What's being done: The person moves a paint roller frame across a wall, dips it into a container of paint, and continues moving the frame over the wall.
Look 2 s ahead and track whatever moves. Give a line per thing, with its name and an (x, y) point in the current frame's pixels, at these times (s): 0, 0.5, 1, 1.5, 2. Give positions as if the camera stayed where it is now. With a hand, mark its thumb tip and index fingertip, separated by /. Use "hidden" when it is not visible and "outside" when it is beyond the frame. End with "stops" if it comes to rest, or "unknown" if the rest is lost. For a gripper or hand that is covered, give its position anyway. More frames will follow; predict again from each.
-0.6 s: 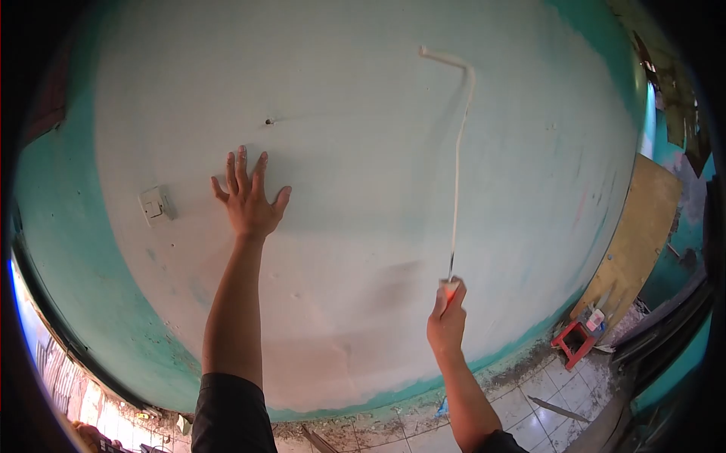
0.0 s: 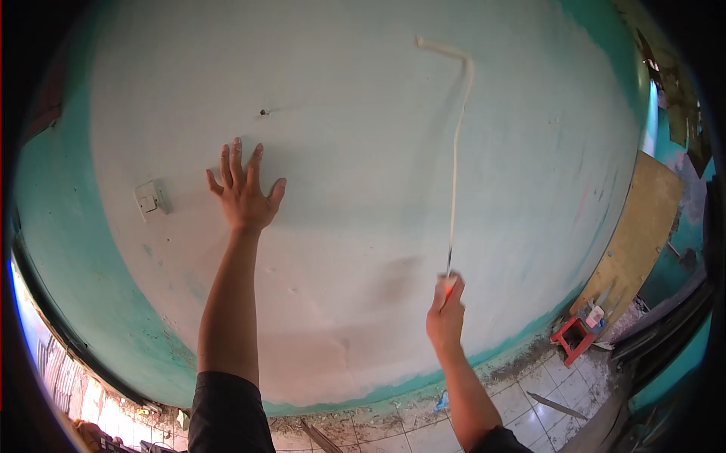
long paint roller with orange handle: (455, 164) (446, 210) (442, 228) (454, 154) (459, 99)
right hand: (442, 285)/(451, 272) (429, 323)/(442, 307) (427, 336)/(439, 322) (444, 276)/(453, 264) (449, 222)/(460, 215)

